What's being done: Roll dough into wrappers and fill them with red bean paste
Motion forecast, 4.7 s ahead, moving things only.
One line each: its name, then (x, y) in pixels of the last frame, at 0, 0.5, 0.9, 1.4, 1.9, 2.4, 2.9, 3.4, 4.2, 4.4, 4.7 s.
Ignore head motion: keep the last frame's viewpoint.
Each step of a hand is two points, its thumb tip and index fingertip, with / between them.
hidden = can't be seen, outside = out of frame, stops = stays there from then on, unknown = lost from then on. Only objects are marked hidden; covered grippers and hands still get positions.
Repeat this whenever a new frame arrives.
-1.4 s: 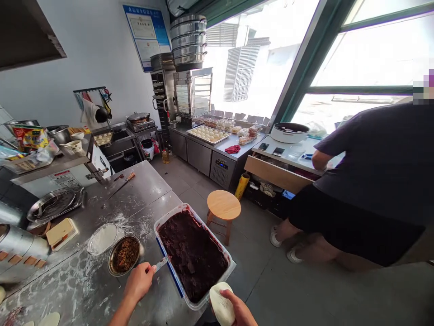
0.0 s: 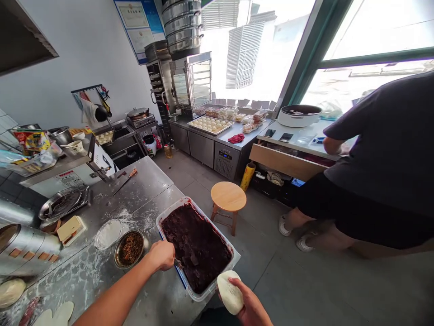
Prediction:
metal filling spatula: (178, 262) (186, 259) (205, 246) (214, 250) (218, 258) (212, 256) (204, 251) (196, 270) (215, 286) (216, 284) (211, 290)
white dough wrapper: (230, 292) (240, 283) (243, 272) (243, 267) (246, 266) (248, 265) (211, 249) (208, 254) (209, 261) stops
left hand: (178, 258)/(173, 255) (181, 264)/(181, 264) (203, 252)/(201, 252) (212, 262)/(211, 258) (220, 266)/(216, 266) (209, 255)/(212, 259) (197, 271)/(202, 252) (201, 266)/(198, 247) (210, 272)/(208, 253) (209, 272)/(208, 255) (201, 273)/(207, 260)
right hand: (228, 276)/(224, 277) (241, 268)/(229, 261) (244, 259)/(234, 258) (243, 253)/(236, 253) (245, 254)/(238, 252) (247, 250)/(240, 249) (214, 239)/(207, 234) (211, 244)/(203, 239) (212, 245)/(202, 244) stops

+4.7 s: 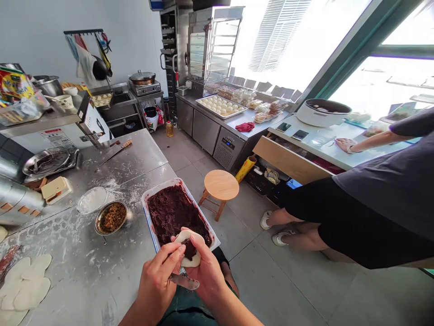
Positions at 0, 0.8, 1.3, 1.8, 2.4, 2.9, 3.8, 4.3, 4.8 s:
metal filling spatula: (184, 282) (183, 238) (196, 239) (197, 245) (193, 240) (171, 235) (190, 254) (195, 270) (189, 260)
white dough wrapper: (189, 248) (228, 242) (232, 251) (227, 245) (206, 233) (187, 251) (187, 251) (190, 261) (191, 252)
left hand: (176, 260)/(186, 248) (176, 240)/(180, 240) (189, 246)/(191, 247) (193, 243)/(195, 248) (173, 261)/(185, 246) (179, 238)/(180, 240) (179, 247)/(186, 242) (182, 254)/(188, 251) (179, 247)/(185, 244)
right hand: (194, 234)/(186, 229) (232, 228)/(222, 228) (235, 239)/(230, 237) (233, 233)/(226, 231) (214, 222)/(206, 219) (197, 231)/(184, 231) (180, 250)/(179, 250) (184, 256)/(182, 257) (187, 244)/(183, 241)

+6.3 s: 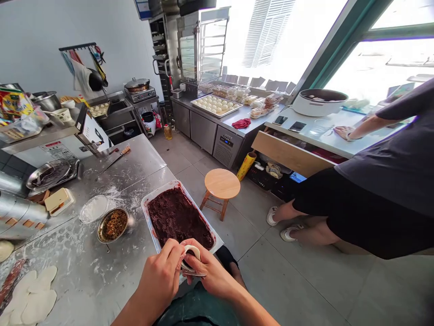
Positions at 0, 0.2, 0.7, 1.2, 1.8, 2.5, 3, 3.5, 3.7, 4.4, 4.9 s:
metal filling spatula: (193, 273) (194, 270) (193, 276) (195, 269) (191, 263) (188, 262) (187, 266) (182, 275) (180, 281) (179, 293) (179, 288)
white dough wrapper: (191, 259) (190, 259) (188, 260) (188, 254) (187, 250) (183, 251) (183, 249) (180, 252) (179, 253) (178, 257) (177, 256)
left hand: (179, 256)/(186, 252) (178, 257)/(188, 251) (179, 259)/(190, 251) (178, 255)/(189, 244) (177, 250)/(187, 241) (172, 250)/(185, 240) (170, 251)/(183, 237) (165, 257)/(179, 246) (166, 260)/(178, 249) (163, 266)/(176, 252) (162, 267)/(175, 256)
right hand: (184, 251)/(182, 252) (184, 252)/(182, 257) (183, 263)/(181, 259) (183, 251)/(180, 254) (193, 225)/(180, 243) (184, 225)/(175, 246) (182, 223)/(175, 244) (178, 226)/(172, 248) (178, 227)/(170, 248) (176, 230)/(169, 252) (175, 230)/(167, 252)

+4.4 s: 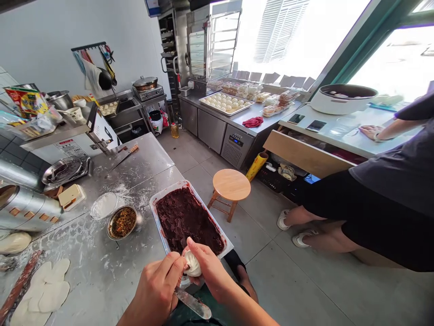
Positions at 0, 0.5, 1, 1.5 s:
left hand: (176, 272)/(189, 259) (176, 274)/(189, 262) (176, 275)/(188, 263) (175, 277)/(185, 268)

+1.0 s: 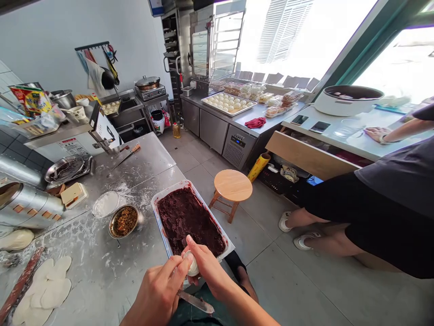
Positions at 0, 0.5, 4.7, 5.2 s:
metal filling spatula: (196, 302) (193, 302) (200, 251) (206, 240)
white dough wrapper: (192, 264) (191, 268) (155, 255) (155, 255)
left hand: (179, 275)/(191, 263) (178, 276)/(188, 268) (193, 257)/(196, 250) (202, 244)/(204, 243)

